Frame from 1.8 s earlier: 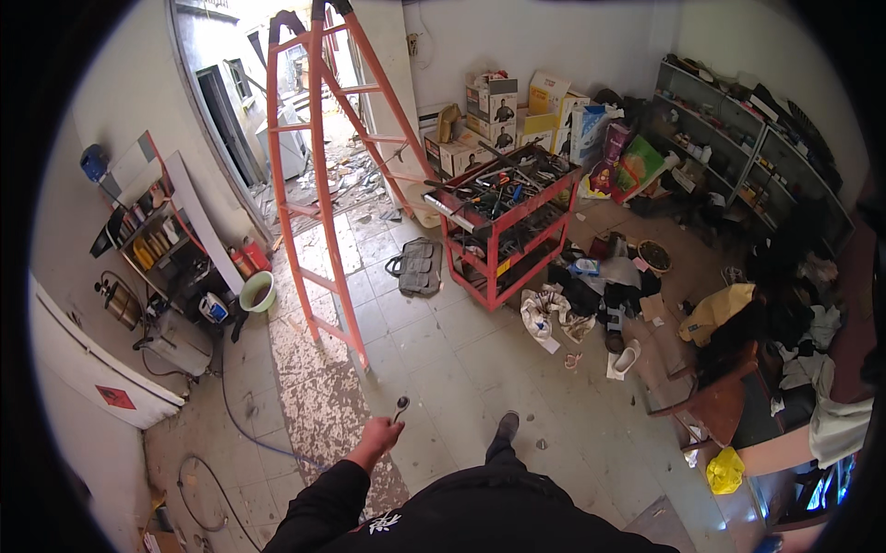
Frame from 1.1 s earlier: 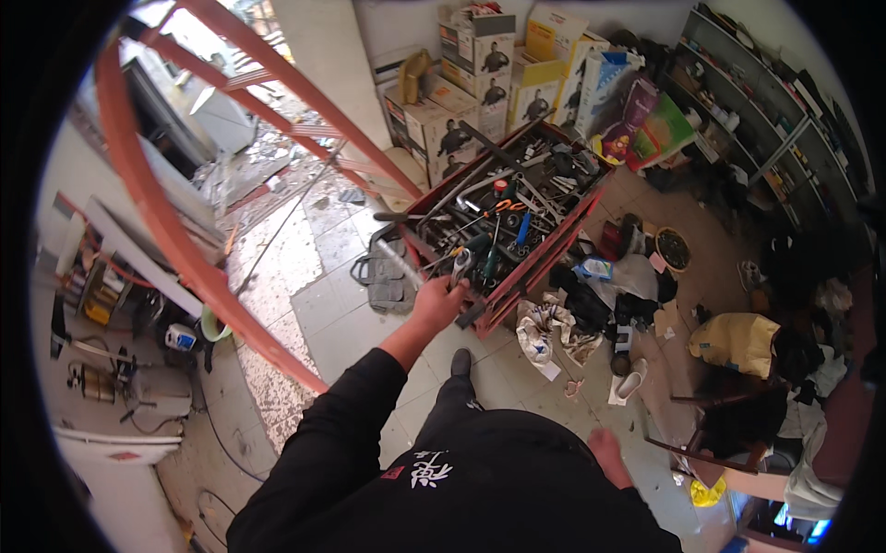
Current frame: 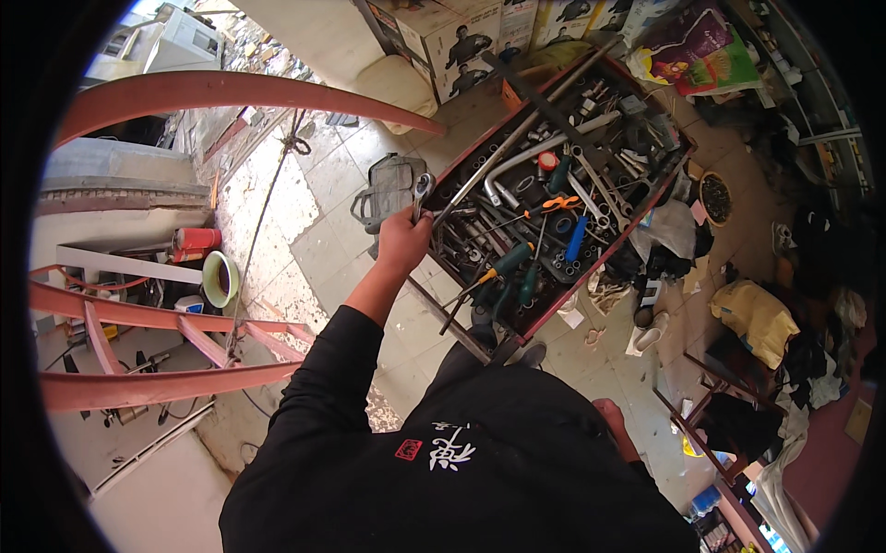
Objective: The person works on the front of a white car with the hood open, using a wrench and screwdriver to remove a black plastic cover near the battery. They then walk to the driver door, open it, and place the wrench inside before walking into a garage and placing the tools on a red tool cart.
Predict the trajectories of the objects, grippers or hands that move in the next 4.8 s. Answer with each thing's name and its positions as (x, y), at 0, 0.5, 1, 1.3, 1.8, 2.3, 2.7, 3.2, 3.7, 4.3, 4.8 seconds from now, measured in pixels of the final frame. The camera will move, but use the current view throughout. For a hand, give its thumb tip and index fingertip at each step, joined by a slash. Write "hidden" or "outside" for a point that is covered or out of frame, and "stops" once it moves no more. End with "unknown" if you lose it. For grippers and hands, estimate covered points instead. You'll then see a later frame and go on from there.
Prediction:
silver ratchet wrench: (419, 199) (433, 217) (445, 230) (440, 245) (436, 277) (458, 299) (444, 199) (450, 208) (456, 216) (545, 281) (577, 248)
left hand: (429, 214)/(424, 219) (441, 230)/(434, 239) (451, 245)/(443, 254) (446, 260)/(439, 266) (441, 294)/(438, 295) (464, 319)/(458, 318) (449, 222)/(442, 218) (454, 205)/(447, 194) (456, 231)/(453, 226) (545, 302)/(537, 295) (581, 266)/(568, 254)
right hand: (591, 406)/(592, 404) (592, 406)/(593, 404) (587, 397)/(587, 396) (582, 388)/(581, 385) (517, 285)/(515, 259) (513, 292)/(503, 281) (514, 314)/(501, 287) (529, 350)/(528, 329) (524, 366)/(528, 347) (564, 386)/(569, 370) (633, 355)/(634, 346)

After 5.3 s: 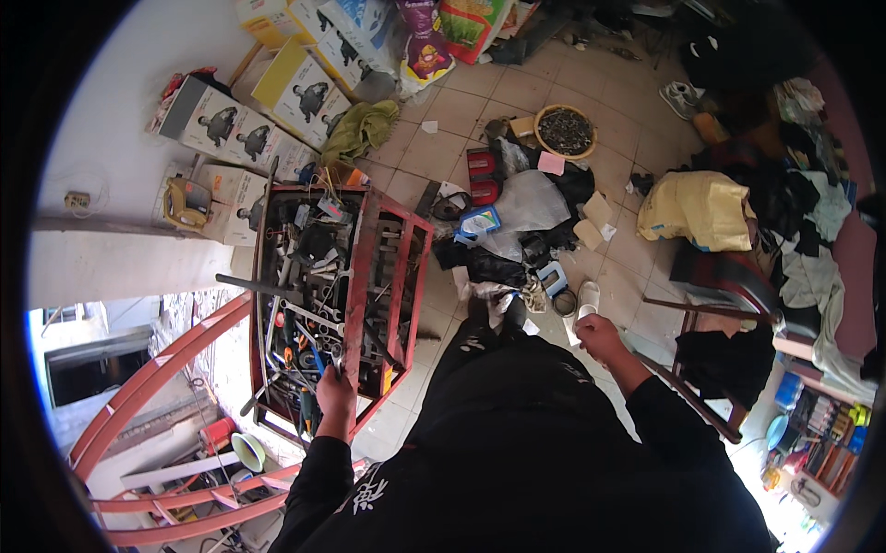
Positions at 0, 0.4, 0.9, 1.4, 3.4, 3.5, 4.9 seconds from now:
silver ratchet wrench: (339, 364) (338, 364) (333, 369) (335, 365) hidden hidden (423, 445)
left hand: (344, 371)/(338, 376) (345, 371)/(341, 378) (346, 374)/(340, 378) (345, 373)/(341, 378) (358, 372)/(352, 371) (361, 371)/(354, 369) (436, 451)/(436, 450)
right hand: (574, 331)/(575, 329) (580, 307)/(581, 304) (560, 320)/(560, 319) (562, 300)/(563, 299) (574, 290)/(572, 285) (568, 289)/(565, 283) (496, 337)/(495, 327)

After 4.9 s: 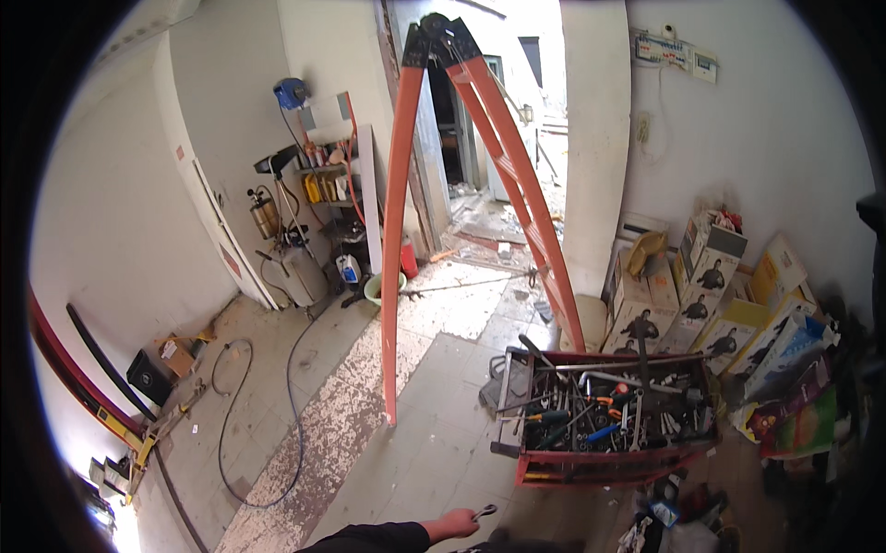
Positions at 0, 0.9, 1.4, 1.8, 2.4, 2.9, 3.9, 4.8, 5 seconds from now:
silver ratchet wrench: (480, 513) (470, 519) (472, 523) (470, 531) (431, 546) (450, 540) (439, 538) stops
left hand: (477, 526)/(472, 524) (476, 529)/(463, 536) (475, 533)/(463, 540) (469, 542)/(452, 545) outside (448, 551)/(432, 550) (438, 550)/(423, 549) stops

